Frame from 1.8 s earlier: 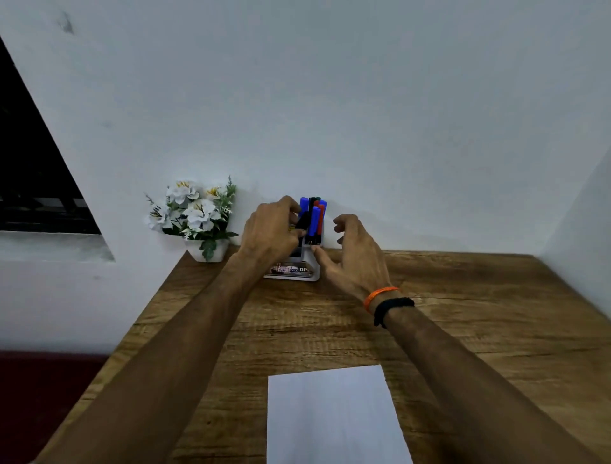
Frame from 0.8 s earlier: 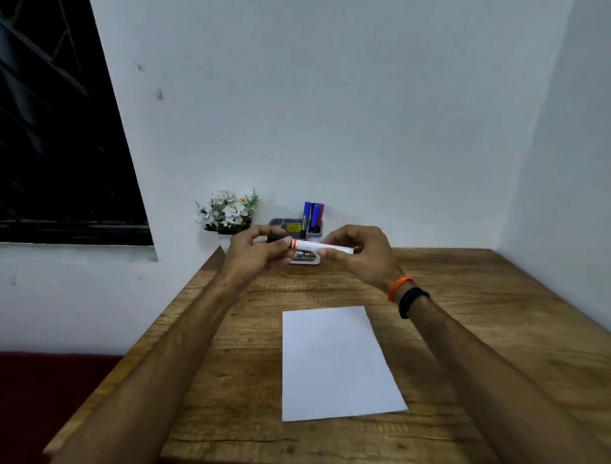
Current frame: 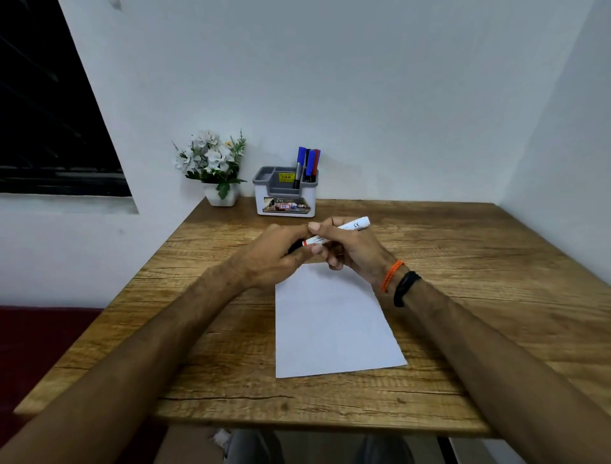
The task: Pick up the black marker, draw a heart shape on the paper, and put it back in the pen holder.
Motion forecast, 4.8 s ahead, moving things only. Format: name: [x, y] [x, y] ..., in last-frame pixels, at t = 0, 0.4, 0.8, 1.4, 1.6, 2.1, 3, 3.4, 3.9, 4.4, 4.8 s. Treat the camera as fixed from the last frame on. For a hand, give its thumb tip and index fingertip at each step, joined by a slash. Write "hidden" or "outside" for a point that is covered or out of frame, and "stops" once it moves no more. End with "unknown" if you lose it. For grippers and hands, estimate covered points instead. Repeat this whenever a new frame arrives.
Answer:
white-barrelled black marker: [336, 232] [335, 233] [349, 224] [344, 240] [338, 244] [317, 250] [310, 274] [307, 278] [308, 278] [309, 276] [316, 266]
black marker cap: [295, 246] [293, 245] [276, 255] [269, 253] [267, 252] [265, 257] stops
white sheet of paper: [331, 318] [331, 318] [332, 317] [334, 304] stops
left hand: [320, 244]/[320, 251] [321, 243]/[326, 248] [312, 283]/[318, 259] [302, 265]/[298, 264] [299, 269]/[305, 262] [283, 269]/[294, 273] [288, 273]/[302, 262] stops
right hand: [309, 226]/[318, 240] [309, 231]/[328, 239] [334, 220]/[335, 224] [328, 237]/[323, 242] [325, 246]/[316, 250] [293, 253]/[283, 260] [282, 288]/[278, 288] [279, 292]/[275, 291] [282, 292]/[276, 291] [283, 290]/[278, 290] [287, 278]/[282, 278]

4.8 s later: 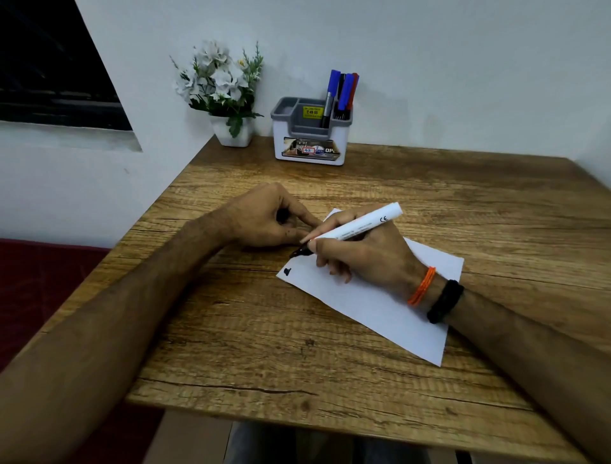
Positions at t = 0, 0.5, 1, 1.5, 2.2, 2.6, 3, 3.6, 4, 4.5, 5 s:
white-barrelled black marker: [348, 230] [371, 194] [368, 185] [341, 190] [333, 198] [321, 173] [332, 177] [324, 146] [313, 90] [296, 114] [296, 113]
black marker cap: [283, 215] [280, 190] [293, 180] [301, 179] [299, 188] [288, 144] [324, 134] [334, 97] [323, 49] [294, 89] [294, 89]
left hand: [310, 236]/[328, 224] [298, 194]/[300, 181] [304, 189]/[307, 176] [297, 163]/[309, 172] [299, 160]/[309, 189] [299, 156]/[296, 145] [334, 163]/[305, 116] [304, 144]/[285, 135] [300, 180]/[286, 166] stops
right hand: [312, 243]/[306, 242] [333, 196]/[341, 198] [371, 178]/[341, 176] [348, 183]/[341, 187] [337, 196]/[342, 200] [330, 182]/[333, 173] [326, 183]/[345, 86] [319, 142]/[325, 63] [311, 91]/[322, 16] [307, 114]/[284, 67] [331, 87]/[339, 69]

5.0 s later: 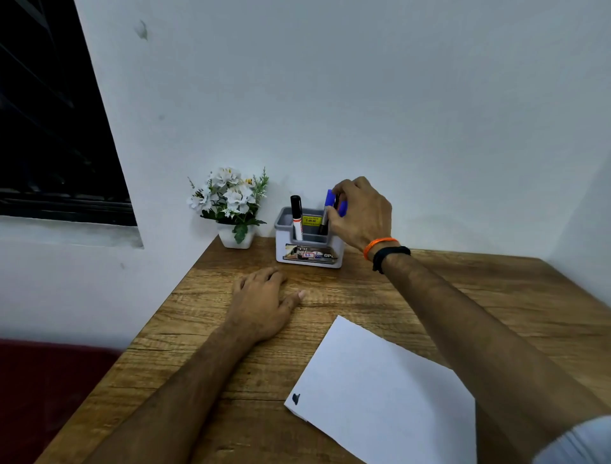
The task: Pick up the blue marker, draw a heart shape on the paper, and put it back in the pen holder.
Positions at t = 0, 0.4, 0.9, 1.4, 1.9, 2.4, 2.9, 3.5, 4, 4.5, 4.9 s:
blue marker with black and silver barrel: [326, 212] [321, 214] [319, 195] [338, 294] [322, 282] [353, 289] [356, 299] [370, 286] [359, 327] [350, 341] [347, 347]
blue marker cap: [330, 198] [323, 200] [331, 174] [341, 246] [291, 257] [306, 287] [321, 318] [305, 319] [294, 321] stops
left hand: [302, 288]/[287, 272] [302, 288]/[288, 272] [302, 288]/[287, 272] [340, 283]/[334, 265] [320, 276]/[309, 258] [338, 301]/[339, 318] [349, 311]/[352, 329] [357, 331]/[342, 313] [312, 337]/[325, 322] [309, 340]/[324, 321] [316, 342]/[324, 321]
right hand: [330, 206]/[336, 191] [320, 210]/[327, 195] [329, 179]/[333, 168] [340, 247]/[339, 237] [336, 305]/[341, 295] [346, 274]/[339, 293] [332, 292]/[348, 313] [355, 274]/[349, 287] [322, 346]/[318, 346] [318, 367]/[314, 367] [312, 373]/[312, 373]

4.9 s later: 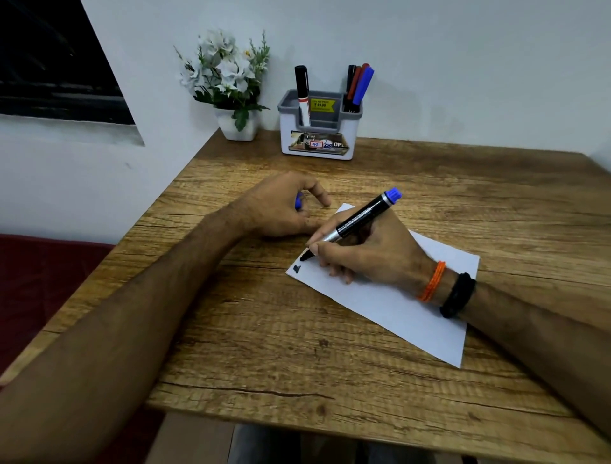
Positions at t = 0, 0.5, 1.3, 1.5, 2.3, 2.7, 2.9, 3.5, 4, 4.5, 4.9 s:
blue marker with black and silver barrel: [351, 224] [353, 222] [354, 224] [357, 220] [400, 168] [393, 171] [386, 174] [356, 178] [355, 187] [344, 167] [346, 176]
blue marker cap: [299, 202] [299, 201] [299, 202] [299, 202] [301, 179] [320, 178] [320, 175] [311, 162] [322, 175] [312, 132] [351, 130]
left hand: [321, 223]/[330, 205] [323, 223]/[331, 204] [324, 224]/[331, 204] [319, 223]/[331, 205] [315, 184]/[336, 176] [325, 190]/[327, 175] [328, 186]/[338, 172] [323, 146]/[323, 169] [318, 148]/[324, 178] [327, 137]/[307, 121] [358, 143]/[318, 110]
right hand: [314, 245]/[314, 245] [316, 243]/[316, 245] [318, 245]/[318, 246] [321, 240]/[319, 241] [360, 170]/[366, 172] [385, 161]/[361, 166] [383, 164]/[358, 169] [358, 179]/[355, 179] [355, 186]/[362, 187] [345, 181]/[354, 153] [330, 189]/[343, 94]

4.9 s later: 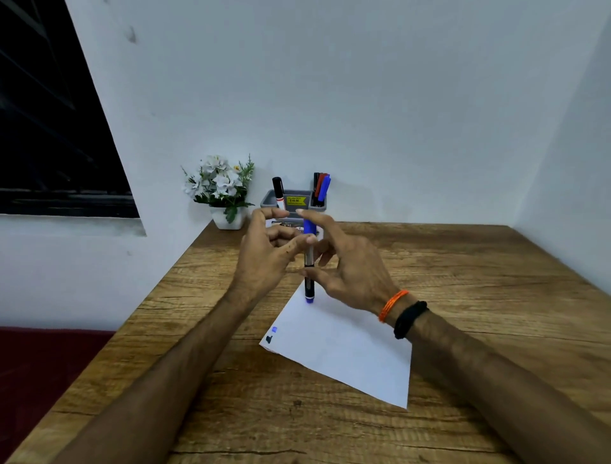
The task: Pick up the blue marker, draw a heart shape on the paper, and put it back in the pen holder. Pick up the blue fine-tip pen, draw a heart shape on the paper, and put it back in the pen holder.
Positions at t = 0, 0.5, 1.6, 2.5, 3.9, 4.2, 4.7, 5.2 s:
blue marker with black and silver barrel: [309, 260] [303, 197] [287, 199] stops
blue marker cap: [309, 228] [308, 171] [284, 186] stops
blue fine-tip pen with black barrel: hidden hidden hidden [321, 194] [341, 243] [339, 252] [340, 252] [332, 269]
slim blue pen cap: hidden hidden hidden [325, 187] hidden [302, 263] [301, 263] [283, 273]
left hand: [315, 238]/[287, 213] [292, 260]/[275, 250] [291, 262]/[275, 251] [306, 256]/[296, 247] [322, 256]/[321, 266] [326, 258]/[327, 267] [336, 266]/[332, 263] [300, 283]/[308, 271]
right hand: [298, 270]/[301, 206] [296, 208]/[303, 155] [318, 203]/[314, 179] [314, 195]/[326, 198] [324, 246]/[323, 251] [317, 246]/[327, 262] [326, 245]/[337, 257] [304, 276]/[296, 281]

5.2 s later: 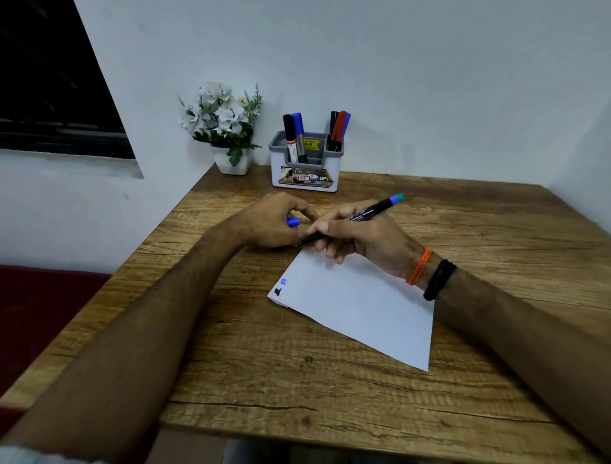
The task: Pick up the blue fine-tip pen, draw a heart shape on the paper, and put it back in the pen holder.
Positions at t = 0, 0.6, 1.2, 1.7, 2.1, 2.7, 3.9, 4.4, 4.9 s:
blue fine-tip pen with black barrel: [351, 219] [338, 239] [334, 246] [335, 245] [336, 243] [336, 245] [375, 197] [349, 198] [331, 197]
slim blue pen cap: [293, 222] [291, 225] [290, 226] [290, 227] [290, 227] [290, 227] [299, 200] [302, 197] [299, 184]
left hand: [313, 234]/[321, 221] [306, 245]/[322, 226] [300, 254]/[320, 228] [301, 255]/[320, 228] [300, 254]/[320, 228] [301, 254]/[321, 227] [312, 204]/[319, 200] [317, 202]/[319, 196] [310, 171]/[311, 189]
right hand: [319, 225]/[309, 231] [304, 259]/[295, 261] [300, 263]/[293, 266] [302, 262]/[295, 266] [307, 260]/[297, 263] [305, 263]/[296, 265] [347, 190]/[344, 193] [352, 192]/[344, 195] [340, 195]/[336, 201]

